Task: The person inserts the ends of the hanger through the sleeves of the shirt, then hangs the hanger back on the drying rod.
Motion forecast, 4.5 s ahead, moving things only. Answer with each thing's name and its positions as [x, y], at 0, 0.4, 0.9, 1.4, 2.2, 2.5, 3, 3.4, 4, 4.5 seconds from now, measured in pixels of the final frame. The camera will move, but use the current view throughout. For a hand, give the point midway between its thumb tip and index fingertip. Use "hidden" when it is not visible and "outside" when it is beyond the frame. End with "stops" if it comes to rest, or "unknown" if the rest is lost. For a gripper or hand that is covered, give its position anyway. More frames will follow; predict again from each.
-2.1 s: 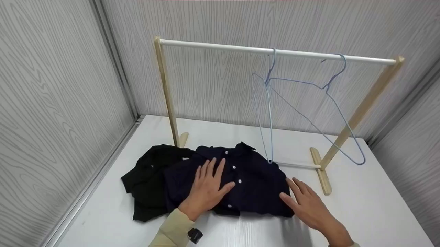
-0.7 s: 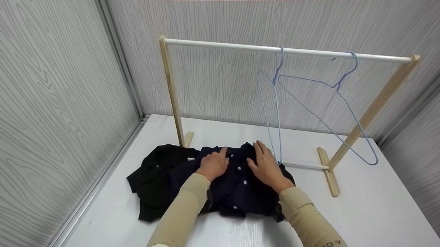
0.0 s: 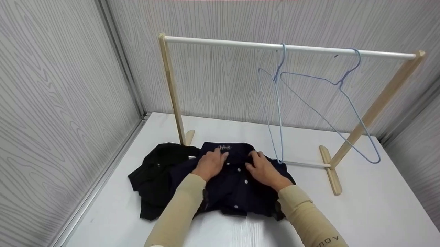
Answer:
navy button-up shirt: [239, 180] [237, 181] [237, 179] [240, 183] [240, 187] stops
left hand: [220, 152] [213, 154] [213, 146] [212, 148] [208, 156] [214, 161] [220, 168] [221, 169] stops
right hand: [244, 156] [256, 158] [260, 157] [268, 162] [283, 174] [286, 181] [284, 184] [282, 174] [287, 142] [278, 114]

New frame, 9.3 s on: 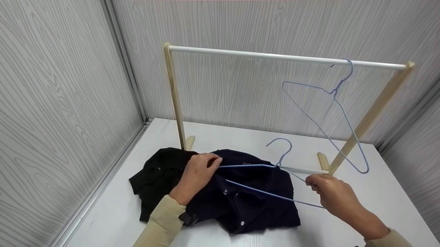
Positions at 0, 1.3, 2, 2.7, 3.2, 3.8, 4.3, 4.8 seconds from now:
blue wire hanger: [274, 177] [252, 177] [245, 176] [236, 169] [238, 169] [238, 170] [239, 169] [236, 166]
left hand: [219, 156] [238, 164] [236, 163] [226, 154] [229, 154] [229, 156] [230, 155] [226, 154]
right hand: [307, 183] [287, 183] [282, 182] [294, 185] [281, 185] [268, 180] [278, 176] [292, 171]

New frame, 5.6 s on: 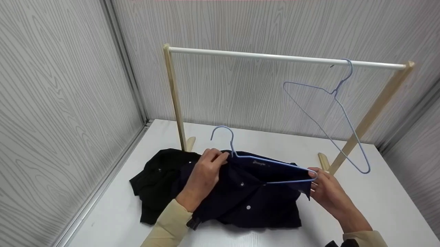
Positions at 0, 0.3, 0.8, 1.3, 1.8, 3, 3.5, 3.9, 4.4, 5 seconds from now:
blue wire hanger: [235, 167] [237, 169] [232, 170] [227, 169] [226, 167] [244, 176] [247, 177] [253, 180] [262, 174] [264, 171]
left hand: [224, 153] [228, 154] [235, 153] [228, 152] [227, 150] [247, 166] [250, 166] [252, 167] [238, 157] [226, 155]
right hand: [304, 169] [306, 166] [301, 165] [299, 167] [300, 170] [277, 168] [269, 173] [271, 180] [279, 174] [284, 171]

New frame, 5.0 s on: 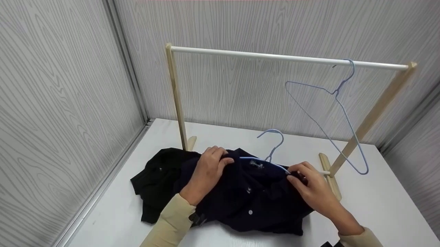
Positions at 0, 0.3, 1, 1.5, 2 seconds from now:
navy button-up shirt: [247, 192] [249, 191] [250, 189] [249, 185] [250, 178]
blue wire hanger: [265, 171] [263, 168] [262, 161] [258, 156] [260, 142]
left hand: [227, 155] [225, 153] [220, 148] [213, 144] [214, 133]
right hand: [285, 171] [289, 167] [297, 168] [301, 159] [302, 147]

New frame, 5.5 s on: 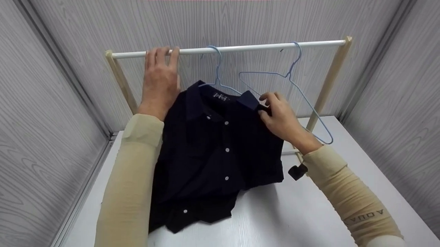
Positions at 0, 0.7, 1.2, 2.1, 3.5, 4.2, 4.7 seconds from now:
navy button-up shirt: [220, 144] [220, 144] [221, 144] [221, 144] [223, 135] stops
black button-up shirt: [187, 209] [187, 209] [187, 209] [187, 209] [170, 201] [173, 204] [175, 203]
left hand: [173, 56] [172, 59] [172, 79] [145, 155] [166, 178] [177, 184] [182, 177]
right hand: [257, 101] [254, 115] [243, 152] [218, 206] [210, 163] [220, 162] [217, 165]

